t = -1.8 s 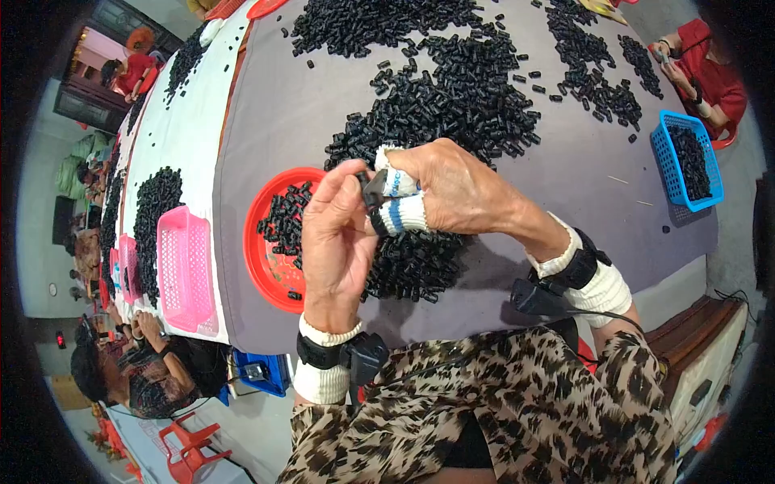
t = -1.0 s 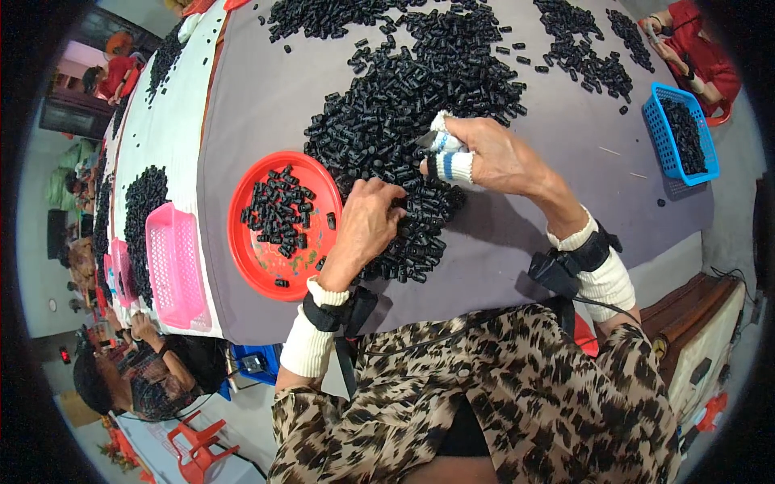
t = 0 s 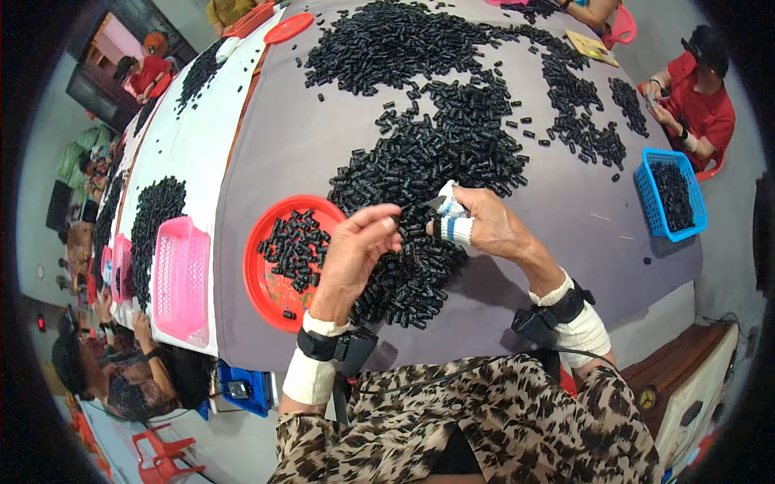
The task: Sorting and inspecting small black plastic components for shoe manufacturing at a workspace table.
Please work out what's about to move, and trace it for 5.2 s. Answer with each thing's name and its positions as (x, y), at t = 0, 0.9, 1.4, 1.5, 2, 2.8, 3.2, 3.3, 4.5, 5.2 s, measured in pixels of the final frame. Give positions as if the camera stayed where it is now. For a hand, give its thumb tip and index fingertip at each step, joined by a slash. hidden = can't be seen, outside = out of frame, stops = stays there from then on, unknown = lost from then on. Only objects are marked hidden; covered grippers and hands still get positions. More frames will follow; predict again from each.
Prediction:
small trimming knife: (436, 203) (368, 181) (363, 185) (367, 182) (378, 183) (394, 176) (385, 181) (382, 183) (387, 179) (390, 179)
small black plastic component: (397, 220) (348, 195) (357, 204) (359, 202) (367, 195) (372, 196) (367, 198) (366, 198) (368, 202) (374, 199)
left hand: (389, 222)/(396, 210) (333, 203)/(344, 181) (339, 200)/(348, 185) (341, 197)/(350, 186) (343, 188)/(357, 180) (344, 188)/(367, 175) (341, 190)/(364, 169) (340, 191)/(363, 169) (348, 193)/(366, 174) (365, 203)/(373, 179)
right hand: (429, 232)/(441, 220) (355, 230)/(366, 195) (374, 203)/(370, 185) (374, 201)/(372, 185) (383, 207)/(379, 180) (377, 211)/(389, 189) (372, 220)/(387, 198) (372, 223)/(387, 200) (382, 220)/(397, 198) (384, 223)/(399, 198)

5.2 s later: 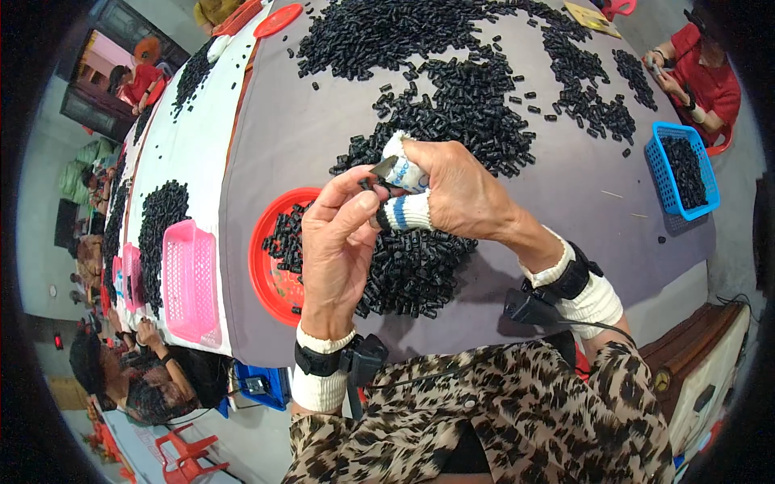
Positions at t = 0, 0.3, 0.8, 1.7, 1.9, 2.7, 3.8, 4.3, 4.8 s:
small trimming knife: (385, 167) (389, 168) (410, 173) (466, 203) (456, 198) (332, 170) (354, 171) (363, 181) (367, 184)
small black plastic component: hidden hidden hidden hidden (417, 235) (324, 194) (339, 191) (355, 196) (359, 197)
left hand: (360, 195)/(367, 168) (368, 201)/(370, 171) (298, 228)/(286, 209) (421, 254)/(425, 244) (417, 241)/(409, 233) (299, 197)/(316, 169) (313, 187)/(334, 160) (330, 188)/(353, 163) (337, 192)/(355, 167)
right hand: (382, 215)/(396, 186) (385, 210)/(397, 188) (409, 194)/(415, 192) (467, 218)/(471, 219) (461, 218)/(458, 217) (338, 219)/(339, 171) (356, 220)/(368, 183) (363, 227)/(384, 185) (365, 226)/(388, 193)

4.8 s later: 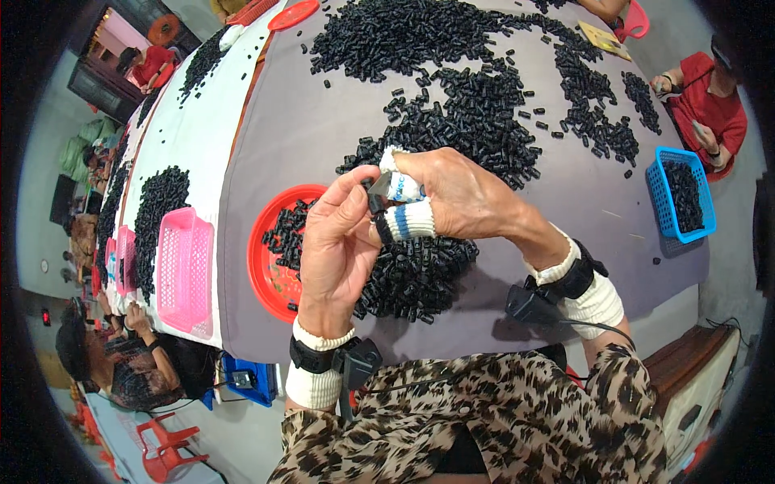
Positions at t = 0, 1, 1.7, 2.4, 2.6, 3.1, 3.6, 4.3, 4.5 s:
small trimming knife: (381, 185) (386, 191) (388, 191) (394, 198) (393, 195) (397, 198) (396, 207) (399, 193) (399, 187)
small black plastic component: (373, 197) (380, 204) (381, 207) (387, 213) (387, 210) (392, 212) (391, 210) (386, 205) (384, 204)
left hand: (352, 190)/(371, 167) (354, 197)/(373, 169) (353, 198)/(370, 175) (370, 201)/(382, 181) (372, 196)/(381, 177) (374, 199)/(387, 184) (374, 201)/(385, 184) (370, 198)/(382, 177) (363, 198)/(374, 177)
right hand: (378, 227)/(400, 196) (389, 236)/(405, 202) (393, 233)/(409, 201) (395, 233)/(418, 211) (396, 234)/(414, 208) (400, 238)/(417, 215) (398, 245)/(415, 220) (397, 237)/(415, 211) (394, 232)/(413, 203)

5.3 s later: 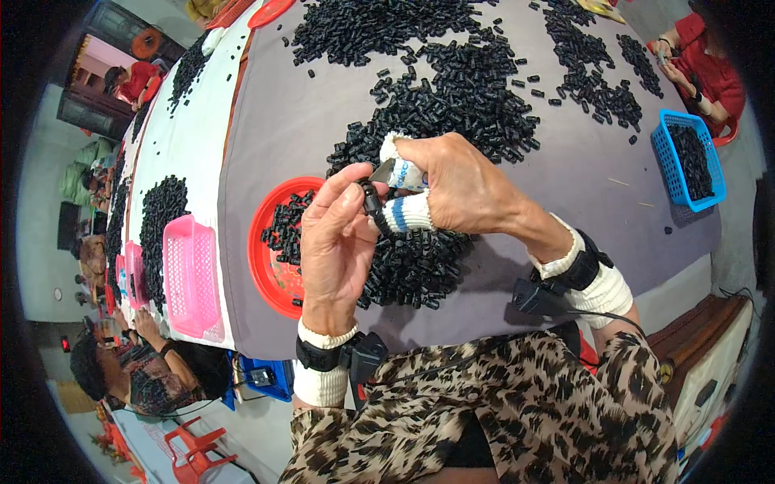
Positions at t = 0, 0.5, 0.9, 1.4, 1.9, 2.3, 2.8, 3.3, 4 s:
small trimming knife: (383, 172) (375, 173) (373, 171) (383, 169) (385, 173) (383, 167) (393, 169) (463, 161) (481, 177)
small black plastic component: (371, 195) (361, 199) (356, 198) (366, 193) (371, 191) (363, 193) (306, 206) hidden hidden
left hand: (350, 191)/(362, 163) (338, 195)/(354, 163) (331, 196)/(343, 164) (338, 188)/(353, 164) (359, 201)/(364, 167) (344, 198)/(354, 163) (296, 207)/(299, 185) (434, 231)/(432, 212) (432, 232)/(435, 225)
right hand: (380, 215)/(399, 188) (374, 222)/(389, 190) (365, 224)/(384, 186) (374, 216)/(391, 187) (379, 223)/(388, 192) (375, 210)/(392, 184) (385, 212)/(396, 179) (462, 180)/(470, 179) (476, 196)/(495, 199)

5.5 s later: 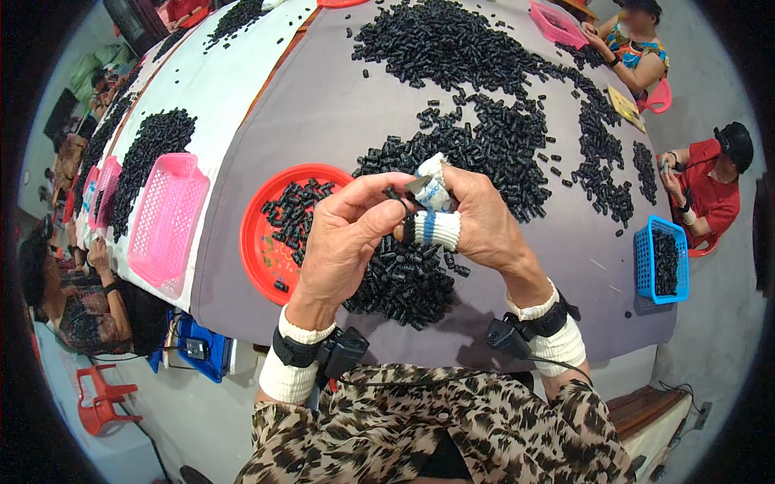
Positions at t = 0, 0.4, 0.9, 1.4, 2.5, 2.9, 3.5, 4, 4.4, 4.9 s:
small trimming knife: (418, 185) (425, 179) (428, 185) (429, 191) (427, 202) (440, 189) (445, 185) (441, 191) (433, 198) (432, 206)
small black plastic component: (396, 198) (407, 195) (415, 194) (424, 202) (421, 205) (421, 203) (426, 202) (426, 204) stops
left hand: (390, 200)/(404, 176) (399, 190)/(410, 165) (398, 184)/(420, 166) (407, 185)/(427, 171) (412, 188)/(425, 178) (406, 189)/(421, 173) (415, 196)/(426, 172) (414, 203)/(424, 177) (413, 205)/(423, 179) (406, 205)/(420, 176)
right hand: (401, 226)/(414, 200) (411, 218)/(424, 195) (414, 217)/(428, 201) (422, 227)/(434, 206) (419, 239)/(428, 212) (426, 234)/(439, 210) (431, 226)/(447, 204) (428, 232)/(445, 213) stops

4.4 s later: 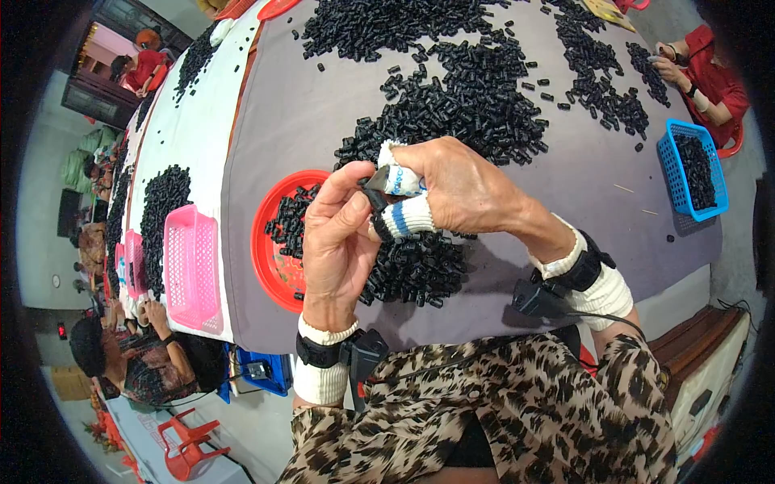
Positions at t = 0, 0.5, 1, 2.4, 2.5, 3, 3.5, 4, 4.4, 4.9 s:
small trimming knife: (378, 179) (382, 186) (381, 182) (386, 182) (386, 182) (386, 182) (393, 174) (395, 170) (391, 173) (383, 177)
left hand: (357, 195)/(364, 162) (352, 196)/(360, 160) (355, 199)/(361, 161) (363, 195)/(375, 161) (365, 194)/(376, 161) (364, 194)/(375, 164) (373, 194)/(377, 164) (370, 188)/(372, 164) (370, 190)/(374, 173) (367, 197)/(366, 179)
right hand: (385, 224)/(403, 195) (385, 222)/(406, 191) (391, 222)/(411, 196) (393, 224)/(414, 194) (393, 222)/(414, 196) (395, 221)/(412, 197) (388, 225)/(406, 193) (387, 213)/(401, 184) (382, 217)/(396, 188) (375, 221)/(387, 191)

